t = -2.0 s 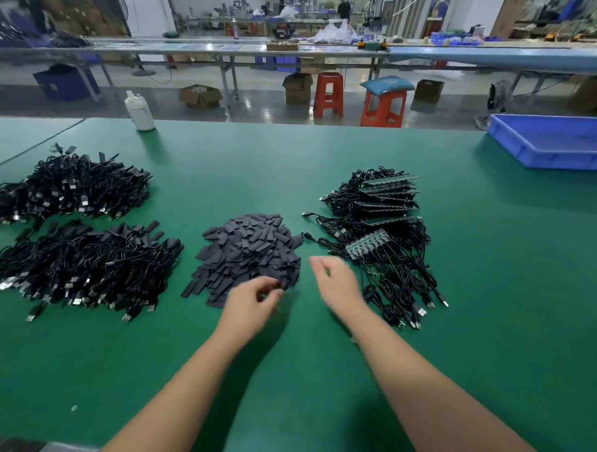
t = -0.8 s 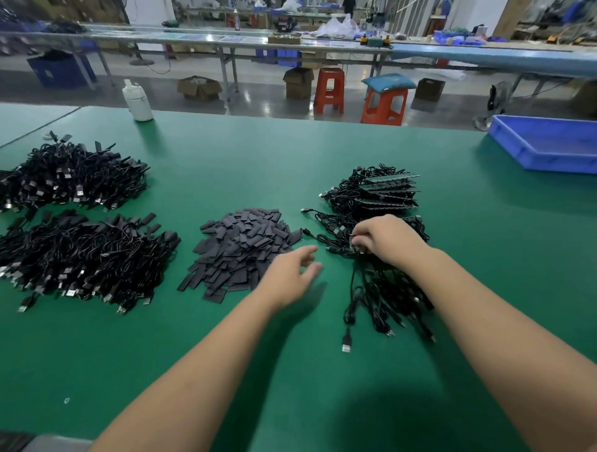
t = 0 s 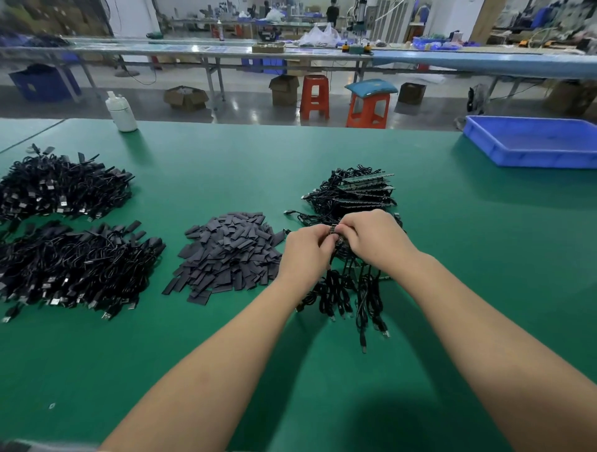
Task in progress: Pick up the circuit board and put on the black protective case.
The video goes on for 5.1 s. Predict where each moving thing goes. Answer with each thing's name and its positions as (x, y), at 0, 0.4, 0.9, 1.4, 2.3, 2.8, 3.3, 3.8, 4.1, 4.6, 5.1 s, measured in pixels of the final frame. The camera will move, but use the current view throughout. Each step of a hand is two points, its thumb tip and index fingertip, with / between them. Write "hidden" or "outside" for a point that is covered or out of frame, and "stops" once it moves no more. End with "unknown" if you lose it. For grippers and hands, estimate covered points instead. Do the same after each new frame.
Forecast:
circuit board panel with attached cables: (349, 240) (358, 240) (339, 233) (362, 213) (375, 211) (351, 245) (345, 248) stops
black USB cable with small circuit board: hidden (311, 260) (322, 271) (319, 263) (303, 314) (303, 303) (312, 312) (321, 343) (323, 346) (325, 348) (326, 350)
black protective sleeve: hidden hidden hidden hidden hidden hidden hidden hidden hidden (206, 276) (220, 275)
left hand: (333, 234)/(331, 249) (297, 213)/(301, 216) (305, 228)/(311, 226) (293, 227)/(300, 230) (302, 260)/(297, 269) (312, 251)/(309, 261) (286, 255)/(282, 264) (207, 284)/(203, 280) (204, 279)/(206, 278) (213, 273)/(215, 274) (229, 271)/(232, 274)
right hand: (339, 224)/(341, 234) (352, 223)/(356, 232) (334, 216)/(334, 224) (363, 189)/(358, 204) (375, 185)/(377, 205) (346, 232)/(348, 236) (290, 262)/(284, 273) (289, 300)/(286, 294) (289, 304)/(285, 299) stops

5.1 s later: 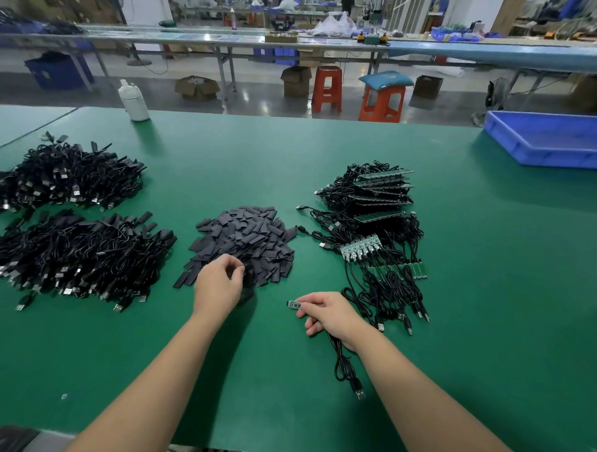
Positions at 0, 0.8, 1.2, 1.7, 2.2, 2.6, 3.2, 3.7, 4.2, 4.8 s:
black USB cable with small circuit board: (339, 352) (340, 354) (341, 355) (341, 355) (341, 355) (342, 357) (342, 356) (341, 355) (340, 355) (301, 304)
black protective sleeve: (232, 271) (285, 305) (286, 306) (286, 304) (288, 305) (291, 309) (298, 309) (302, 310) (306, 308) (311, 245)
left hand: (241, 267)/(244, 271) (283, 309)/(285, 304) (285, 309)/(289, 302) (285, 303)/(286, 287) (286, 301)/(285, 296) (288, 310)/(291, 302) (295, 308)/(301, 303) (296, 312)/(307, 303) (293, 317)/(305, 298) (307, 302)/(306, 298)
right hand: (302, 307)/(297, 302) (308, 305)/(299, 303) (306, 308)/(298, 306) (304, 308)/(297, 305) (305, 309)/(297, 306) (304, 311)/(296, 309) (303, 310)/(296, 313) (308, 310)/(292, 305) (308, 308)/(291, 302) (313, 256)/(305, 250)

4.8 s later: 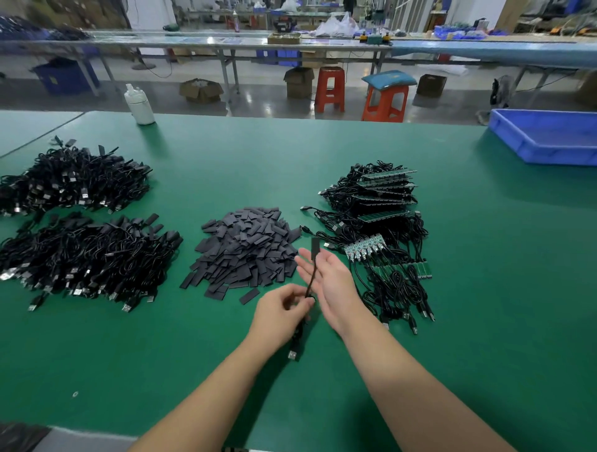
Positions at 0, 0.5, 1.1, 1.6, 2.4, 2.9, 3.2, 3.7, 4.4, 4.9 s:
circuit board panel with attached cables: (365, 247) (365, 247) (352, 268) (347, 266) (377, 242) (388, 241) (348, 248) stops
black USB cable with small circuit board: (306, 303) (147, 259) (178, 272) stops
black protective sleeve: (315, 245) (253, 242) (187, 239) stops
black USB cable with small circuit board: hidden hidden hidden hidden hidden (329, 292) (347, 283) (324, 302) (331, 324) (334, 334)
black protective sleeve: (249, 296) (249, 296) (249, 296) (249, 296) (249, 296) (249, 296) (249, 296) (259, 298) (274, 300) (281, 303)
left hand: (311, 301)/(311, 298) (142, 256)/(135, 250) (276, 270)/(282, 266) (334, 281)/(327, 278) (355, 241)/(353, 262) (344, 249)/(336, 262) (341, 246)/(343, 248) (272, 274)/(274, 278) (269, 305)/(275, 302) (278, 305)/(282, 299)
right hand: (318, 256)/(309, 250) (360, 286)/(360, 279) (351, 267)/(381, 249) (350, 258)/(361, 246) (364, 235)/(372, 235) (394, 233)/(385, 223) (351, 232)/(338, 243) (303, 283)/(295, 283) (300, 305)/(296, 305) (307, 302)/(303, 304)

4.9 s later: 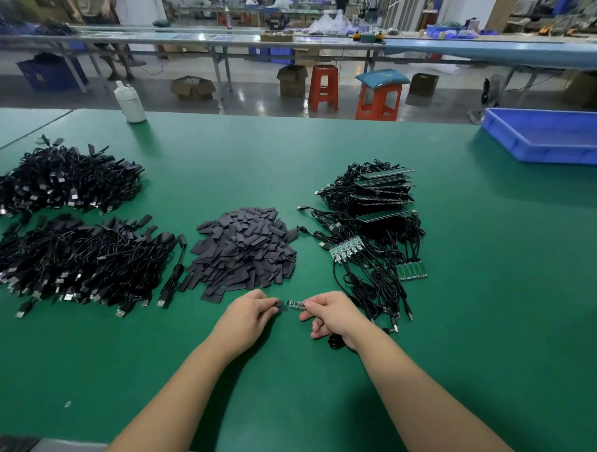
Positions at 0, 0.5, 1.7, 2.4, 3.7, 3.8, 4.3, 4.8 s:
black USB cable with small circuit board: (334, 336) (335, 337) (338, 341) (337, 343) (359, 340) (360, 341) (362, 343) (365, 346)
black protective sleeve: (281, 306) (282, 304) (302, 311) (302, 311) (304, 305) (305, 306) stops
left hand: (277, 307)/(281, 301) (277, 304)/(283, 297) (301, 314)/(300, 310) (297, 313)/(301, 306) (301, 304)/(304, 298) (302, 305)/(305, 300) (304, 305)/(304, 308) (306, 309)/(310, 298)
right hand: (306, 303)/(302, 306) (306, 306)/(302, 307) (306, 309)/(299, 313) (309, 312)/(301, 306) (312, 301)/(310, 315) stops

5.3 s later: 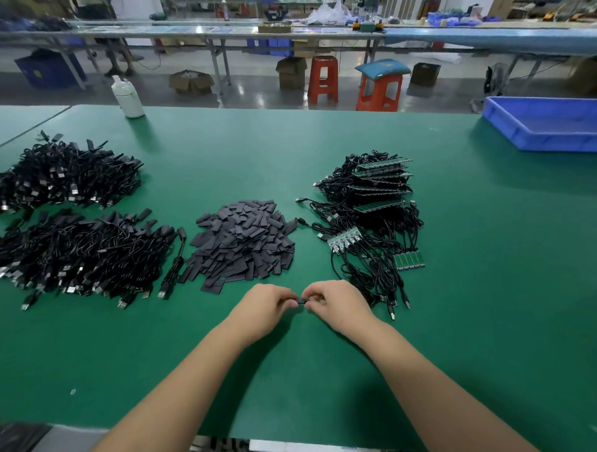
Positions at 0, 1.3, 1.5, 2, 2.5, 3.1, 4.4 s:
black USB cable with small circuit board: (173, 267) (173, 267) (174, 253) (151, 243) (137, 255) (137, 255) hidden
black protective sleeve: (182, 233) (182, 233) (179, 231) (167, 227) (158, 228) (158, 228) hidden
black USB cable with small circuit board: (326, 312) (333, 336) (334, 338) (334, 340) (322, 333) (183, 257) (150, 254)
black protective sleeve: (301, 301) (300, 283) (297, 286) (296, 287) (306, 271) (203, 205) (165, 228)
left hand: (295, 298)/(299, 295) (176, 262)/(174, 250) (172, 257)/(166, 251) (148, 258)/(150, 243) (255, 275)/(260, 281) (195, 247)/(197, 241) (297, 285)/(298, 282)
right hand: (305, 302)/(302, 296) (304, 294)/(297, 296) (303, 297)/(296, 300) (301, 297)/(294, 300) (304, 282)/(297, 281) (309, 295)/(315, 277) (341, 255)/(357, 236)

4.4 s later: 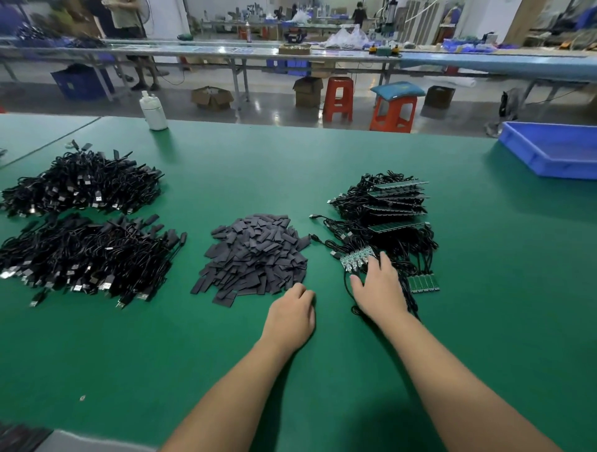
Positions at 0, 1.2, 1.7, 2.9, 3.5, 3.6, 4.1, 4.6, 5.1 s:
circuit board panel with attached cables: (358, 259) (370, 279) (371, 280) (363, 269) stops
black USB cable with small circuit board: hidden hidden hidden (342, 337) (329, 326) (332, 320) (324, 315) (330, 320) (333, 321)
black protective sleeve: hidden hidden hidden hidden (219, 292) (218, 291) (266, 288) (286, 295) (290, 294)
left hand: (309, 303)/(310, 300) (358, 279)/(360, 283) (352, 277)/(351, 291) (284, 288)/(284, 301) (223, 291)/(215, 293) (222, 290)/(215, 293) (261, 288)/(270, 280) (287, 299)/(294, 288) (286, 296)/(294, 290)
right hand: (354, 275)/(371, 256) (355, 272)/(356, 271) (359, 269)/(359, 274) (302, 292)/(299, 295) (316, 314)/(316, 321) (323, 312)/(323, 320) (312, 301)/(303, 293) (317, 298)/(310, 309) (317, 296)/(309, 306)

